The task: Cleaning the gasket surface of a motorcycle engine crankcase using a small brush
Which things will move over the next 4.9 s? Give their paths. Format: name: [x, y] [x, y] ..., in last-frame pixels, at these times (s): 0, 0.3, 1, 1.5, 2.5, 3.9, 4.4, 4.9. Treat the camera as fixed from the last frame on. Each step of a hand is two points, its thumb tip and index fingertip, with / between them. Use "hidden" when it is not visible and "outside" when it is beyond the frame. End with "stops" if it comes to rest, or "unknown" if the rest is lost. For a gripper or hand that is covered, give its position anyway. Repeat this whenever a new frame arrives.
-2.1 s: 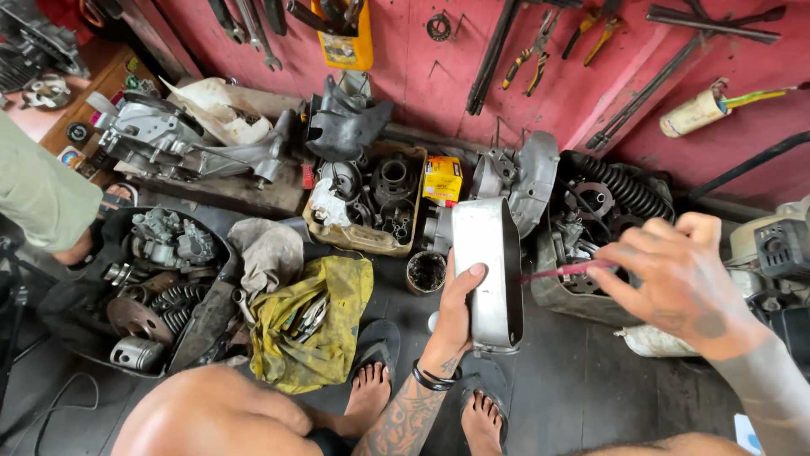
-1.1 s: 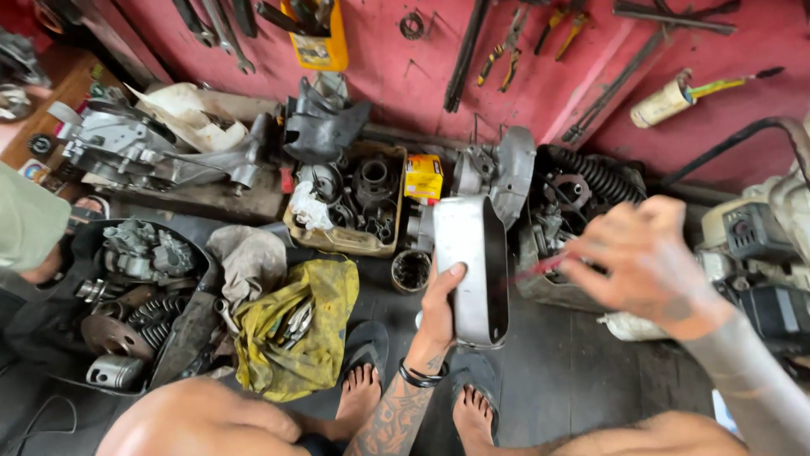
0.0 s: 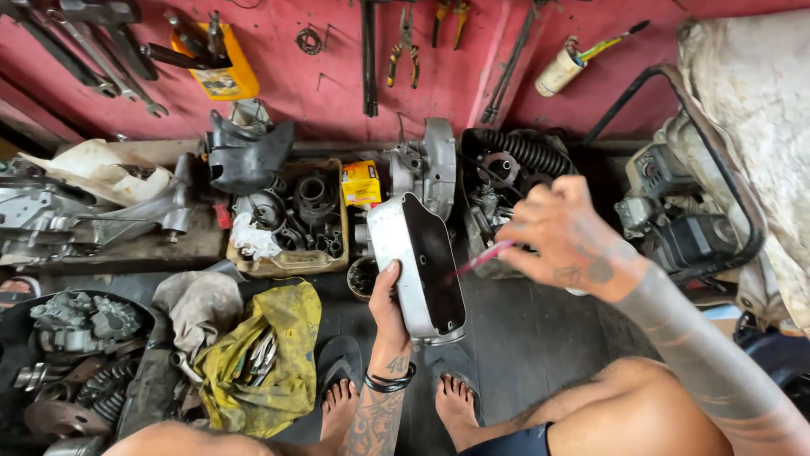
silver metal engine housing: [418, 269] [431, 268] [375, 268] [370, 275] [381, 269] stops
small red brush: [485, 257] [491, 258] [437, 268] [436, 278] [456, 268] [449, 261] [449, 263] [444, 270]
left hand: [399, 257]/[418, 257] [409, 262]/[426, 256] [357, 267]/[373, 254] [344, 274]/[366, 273] [364, 266]/[387, 262] [372, 257]/[353, 234] [371, 262]/[365, 243] [368, 257]/[373, 241]
right hand: [497, 254]/[509, 248] [509, 251]/[519, 249] [456, 258]/[473, 261] [457, 266]/[486, 272] [472, 260]/[492, 251] [464, 256]/[482, 250] [461, 259]/[482, 257] [460, 257]/[480, 260]

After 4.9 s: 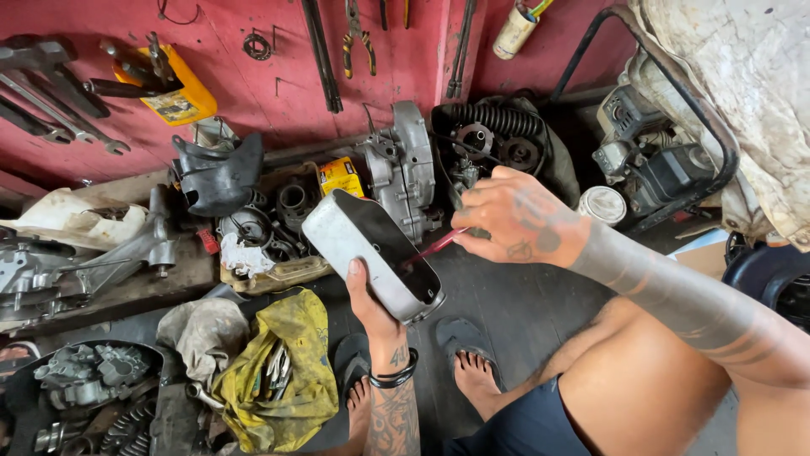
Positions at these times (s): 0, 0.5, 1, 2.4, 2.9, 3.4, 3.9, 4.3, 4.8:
silver metal engine housing: [373, 256] [371, 255] [377, 255] [368, 261] [377, 261] [399, 262] [412, 261] stops
small red brush: [439, 246] [439, 244] [435, 248] [442, 234] [449, 228] [459, 206] [466, 205] [472, 218] [476, 244]
left hand: [362, 248]/[364, 232] [358, 249]/[365, 235] [366, 252]/[370, 234] [346, 246]/[372, 233] [356, 245]/[379, 238] [388, 246]/[379, 234] [399, 252]/[398, 243] [400, 249]/[409, 244] [405, 243]/[419, 244]
right hand: [452, 230]/[472, 230] [454, 233]/[476, 227] [448, 236]/[465, 233] [457, 227]/[468, 217] [464, 226]/[475, 215] [474, 201]/[494, 200] [483, 199]/[496, 197] [489, 203]/[500, 197] [484, 223]/[494, 222]

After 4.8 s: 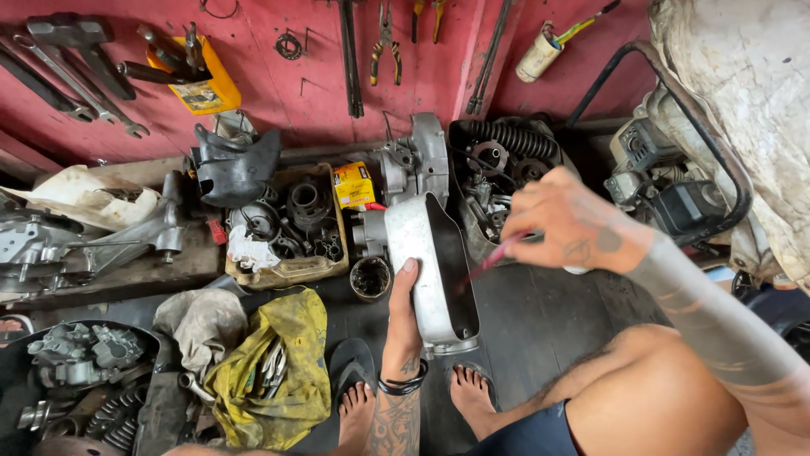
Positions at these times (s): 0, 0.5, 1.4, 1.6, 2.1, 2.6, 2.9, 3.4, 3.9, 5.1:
small red brush: [492, 260] [483, 260] [489, 237] [488, 266] [490, 270] [490, 272] [491, 266] [491, 273] [491, 275] [497, 233]

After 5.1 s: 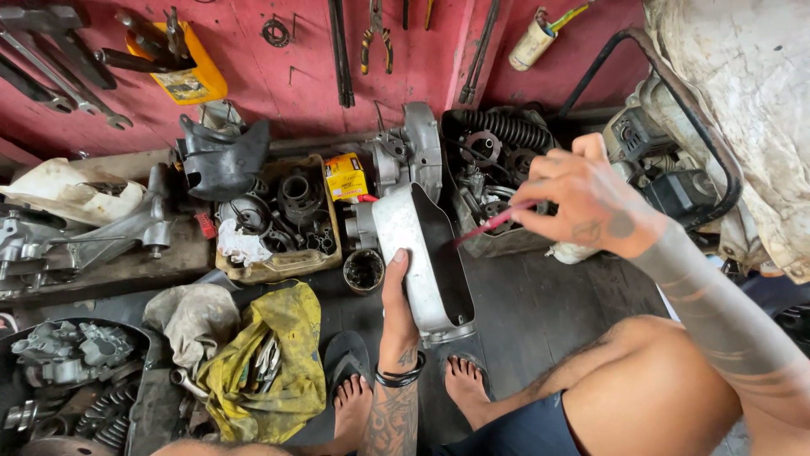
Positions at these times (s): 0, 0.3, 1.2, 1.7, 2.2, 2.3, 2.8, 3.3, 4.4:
silver metal engine housing: [424, 261] [427, 263] [405, 258] [407, 258] [405, 264] [405, 265] [413, 263] [440, 271] [445, 282]
small red brush: [491, 224] [494, 229] [472, 228] [478, 223] [469, 211] [470, 205] [474, 203] [487, 186] [506, 245]
left hand: [413, 246]/[421, 246] [418, 247]/[420, 245] [386, 244]/[413, 235] [391, 249]/[408, 236] [382, 263]/[397, 270] [380, 263]/[398, 269] [385, 264]/[411, 256] [413, 263]/[443, 249] [430, 267]/[423, 253]
right hand: [502, 226]/[517, 223] [502, 230]/[516, 226] [501, 215]/[506, 214] [503, 217]/[510, 216] [500, 205]/[503, 204] [499, 203]/[503, 200] [500, 198]/[503, 188] [511, 188]/[511, 174] [535, 230]/[539, 234]

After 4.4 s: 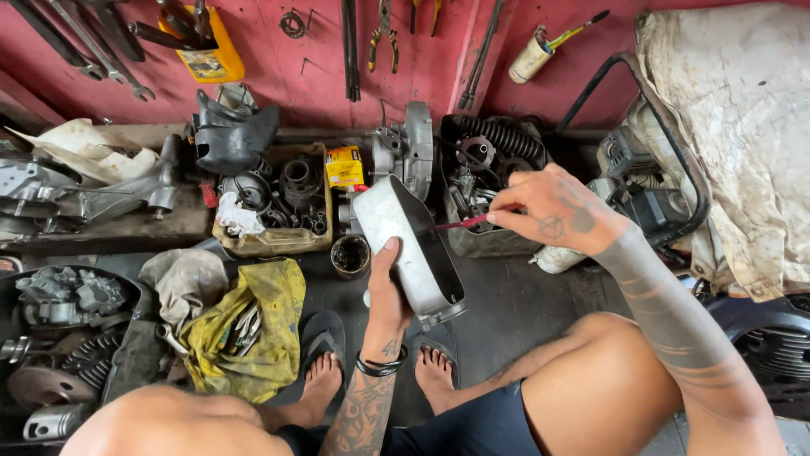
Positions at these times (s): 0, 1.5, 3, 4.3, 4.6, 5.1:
silver metal engine housing: [409, 251] [328, 224] [321, 218] [316, 213] stops
small red brush: [468, 223] [391, 207] [362, 239] [376, 229] [376, 234] [378, 213]
left hand: [393, 232]/[395, 226] [332, 194]/[320, 183] [308, 185]/[324, 202] [321, 181]/[313, 185] stops
right hand: [495, 210]/[500, 216] [416, 200]/[406, 204] [397, 227]/[387, 227] [405, 234]/[399, 234] [403, 236]/[399, 236] [410, 224]/[399, 222]

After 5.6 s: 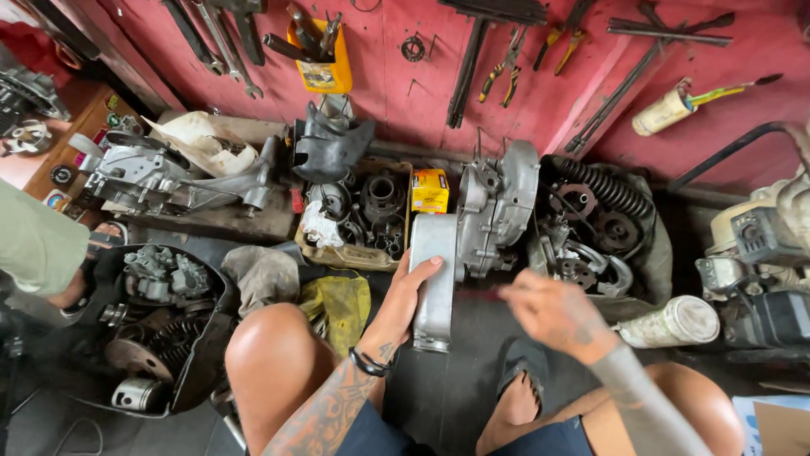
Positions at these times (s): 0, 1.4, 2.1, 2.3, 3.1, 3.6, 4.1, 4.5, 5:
small red brush: [478, 295] [480, 310] [478, 301] [478, 298] [483, 289] [475, 312] [467, 320] [484, 286] [474, 304]
right hand: [514, 301]/[504, 299] [508, 308]/[499, 305] [509, 313]/[498, 310] [509, 309]/[498, 306] [523, 300]/[509, 296] [514, 310]/[498, 307] [506, 315]/[492, 313] [517, 302]/[506, 298] [509, 307]/[496, 304]

